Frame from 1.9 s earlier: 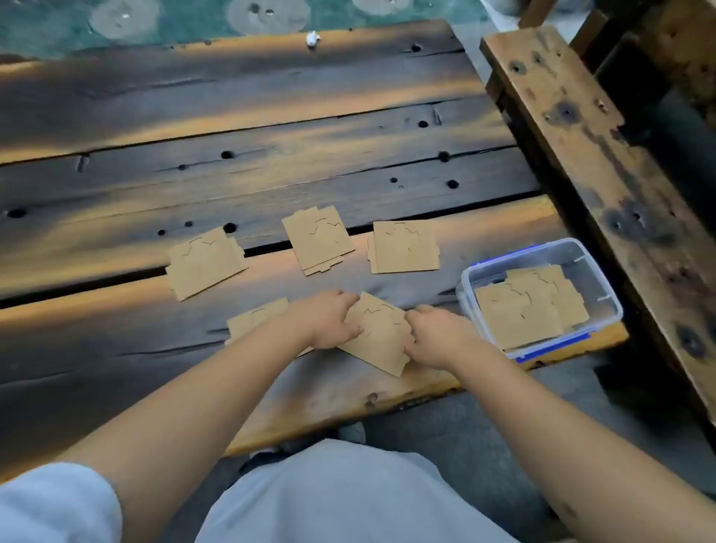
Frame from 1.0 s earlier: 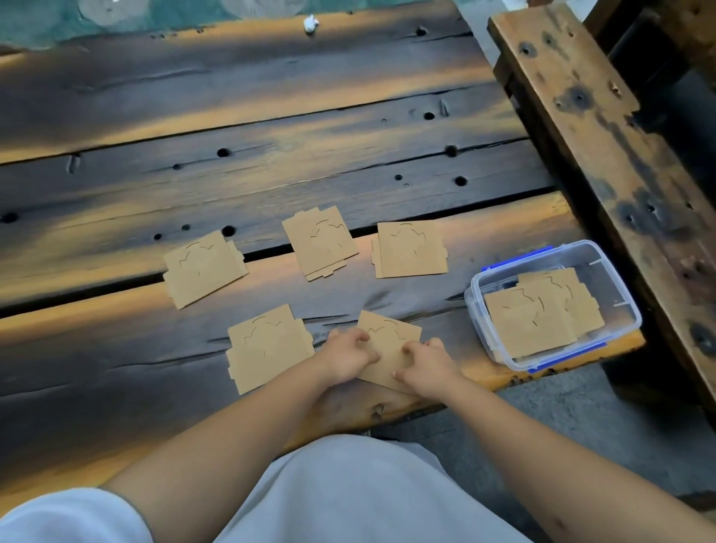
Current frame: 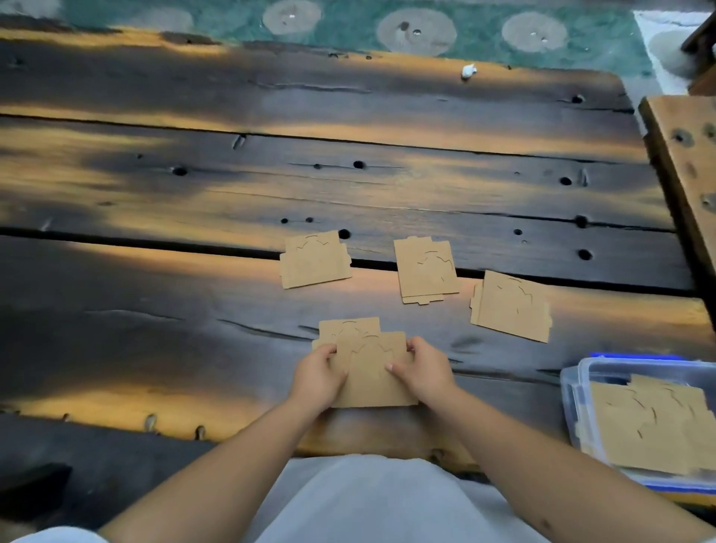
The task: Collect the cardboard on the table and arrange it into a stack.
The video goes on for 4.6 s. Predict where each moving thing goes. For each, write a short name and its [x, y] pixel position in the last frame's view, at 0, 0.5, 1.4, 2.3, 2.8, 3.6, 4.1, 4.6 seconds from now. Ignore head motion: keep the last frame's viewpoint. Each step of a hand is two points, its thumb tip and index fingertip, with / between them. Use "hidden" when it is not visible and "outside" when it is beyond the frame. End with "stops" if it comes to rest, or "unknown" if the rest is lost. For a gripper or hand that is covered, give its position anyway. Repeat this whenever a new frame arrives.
brown die-cut cardboard piece: [370, 368] [352, 351] [350, 359] [469, 315] [508, 296] [462, 317] [429, 283] [426, 277]
brown die-cut cardboard piece: [426, 269] [426, 269] [426, 269] [426, 269] [426, 269] [426, 269] [426, 269] [424, 243]
left hand: [346, 368]/[338, 350] [321, 352]/[322, 336] [325, 358]/[316, 346] [446, 311]/[437, 293] [498, 292]/[480, 277] [437, 311]/[435, 298] [401, 281]/[399, 266] [405, 273]/[398, 259]
right hand: [387, 362]/[401, 349] [371, 345]/[383, 333] [366, 354]/[383, 343] [490, 317]/[503, 307] [531, 301]/[540, 292] [475, 321]/[487, 306] [442, 287]/[461, 276] [437, 285]/[458, 275]

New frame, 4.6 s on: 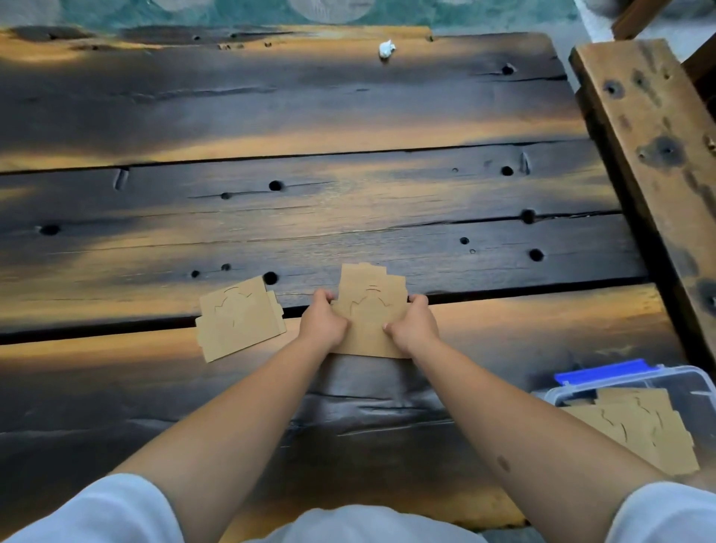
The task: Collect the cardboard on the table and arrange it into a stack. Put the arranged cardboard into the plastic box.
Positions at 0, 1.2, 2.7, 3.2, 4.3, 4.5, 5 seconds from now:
brown die-cut cardboard piece: [371, 317] [247, 339] [326, 458] [332, 485] [335, 486] [332, 498] [330, 511]
left hand: [346, 318]/[337, 301] [226, 345]/[214, 335] [296, 464]/[289, 442] [305, 496]/[301, 462] [306, 494]/[308, 461] [307, 496]/[307, 460] [306, 497]/[307, 470]
right hand: [385, 324]/[407, 305] [257, 336]/[277, 307] [347, 462]/[359, 424] [354, 492]/[362, 463] [382, 483]/[362, 447] [362, 474]/[341, 443] [335, 498]/[333, 490]

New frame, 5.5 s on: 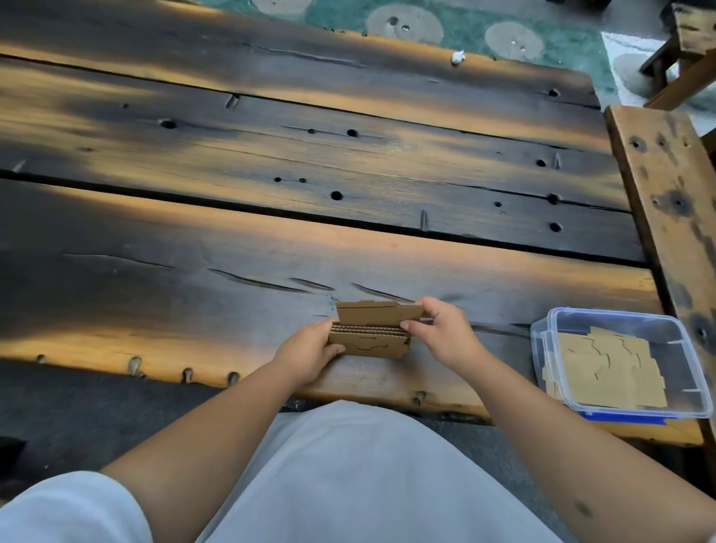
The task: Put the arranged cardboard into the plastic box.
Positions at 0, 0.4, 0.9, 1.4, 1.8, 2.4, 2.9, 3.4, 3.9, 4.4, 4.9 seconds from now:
brown die-cut cardboard piece: [368, 345] [369, 342] [362, 338] [361, 339] [364, 339] [359, 331] [370, 337] [369, 335] [364, 339] [353, 329] [342, 325]
brown die-cut cardboard piece: [378, 313] [398, 258] [364, 311] [356, 308] [350, 311] hidden hidden hidden hidden hidden hidden
left hand: [343, 347]/[348, 331] [343, 346]/[346, 336] [341, 341]/[324, 303] [341, 341]/[335, 312] [343, 339]/[336, 332] [347, 340]/[336, 326] [350, 336]/[339, 318] [349, 335]/[333, 321] [342, 346]/[338, 327] [327, 330]/[326, 320] [317, 321]/[315, 312]
right hand: [403, 324]/[404, 320] [425, 264]/[412, 247] [377, 308]/[370, 307] [375, 303]/[366, 300] [370, 301]/[363, 301] [356, 339]/[353, 309] [382, 359]/[407, 308] [395, 336]/[402, 332] [391, 335]/[396, 333] [380, 329]/[379, 320] [365, 337]/[373, 322]

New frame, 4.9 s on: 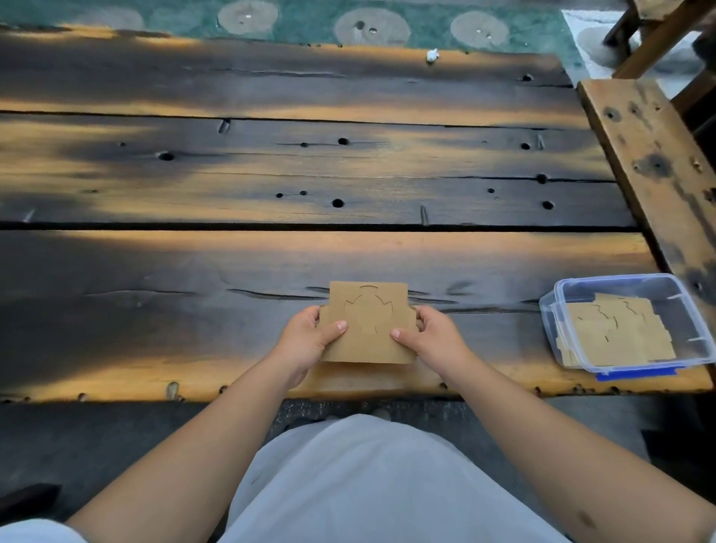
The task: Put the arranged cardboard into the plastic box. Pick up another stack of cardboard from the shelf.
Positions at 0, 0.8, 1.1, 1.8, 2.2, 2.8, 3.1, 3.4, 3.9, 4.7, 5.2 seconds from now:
brown die-cut cardboard piece: [369, 322] [434, 333] [522, 328] [633, 319] [623, 329] [614, 331] [616, 330] [628, 330] stops
left hand: [345, 323]/[340, 315] [413, 328]/[401, 325] [506, 325]/[489, 325] [616, 319]/[601, 315] [636, 326]/[603, 317] [627, 330]/[590, 326] [636, 330]/[589, 325] [635, 318]/[601, 299] [685, 275]/[639, 213] [687, 242]/[652, 171] [673, 245]/[649, 185]
right hand: [391, 331]/[395, 316] [456, 344]/[463, 334] [549, 335]/[552, 327] [658, 326]/[653, 315] [644, 331]/[650, 316] [642, 332]/[649, 322] [646, 333]/[652, 317] [643, 323]/[651, 302] [674, 276]/[670, 227] [708, 251]/outside [696, 268]/outside

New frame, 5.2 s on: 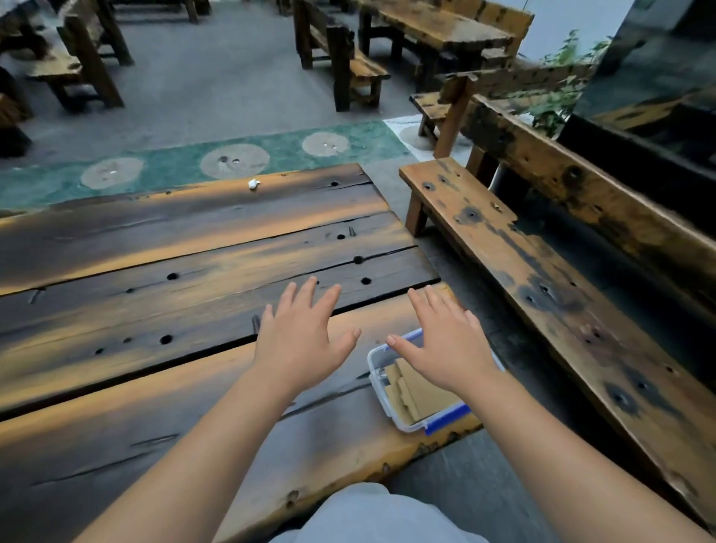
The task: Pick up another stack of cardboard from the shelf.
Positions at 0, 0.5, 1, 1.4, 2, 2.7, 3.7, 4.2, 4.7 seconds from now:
left hand: [357, 324]/[336, 280] [434, 360]/[430, 310] [638, 454]/[643, 388] outside outside unknown
right hand: [388, 333]/[411, 286] [454, 374]/[494, 335] [650, 473]/[704, 451] outside unknown

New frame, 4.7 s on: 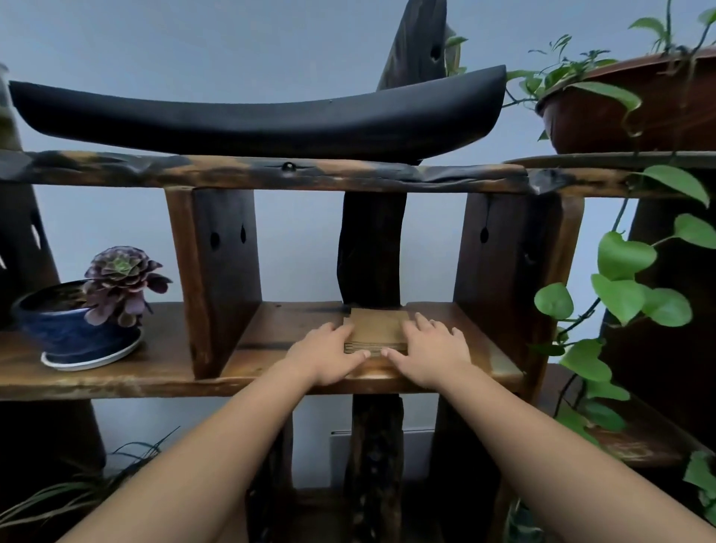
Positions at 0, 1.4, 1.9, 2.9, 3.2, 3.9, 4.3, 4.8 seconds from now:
stack of brown cardboard pieces: [377, 330] [377, 323] [371, 317] [371, 317] [371, 318] [369, 318] [356, 340] [364, 393]
left hand: [370, 350]/[352, 323] [347, 321]/[339, 299] [345, 323]/[337, 291] [352, 320]/[339, 298] [351, 322]/[331, 289] [352, 327]/[336, 313] [336, 350]/[321, 327] [340, 409]/[323, 379]
right hand: [384, 347]/[402, 325] [393, 332]/[400, 319] [387, 326]/[406, 294] [384, 319]/[400, 295] [385, 325]/[398, 311] [382, 326]/[395, 309] [372, 348]/[386, 325] [381, 410]/[397, 377]

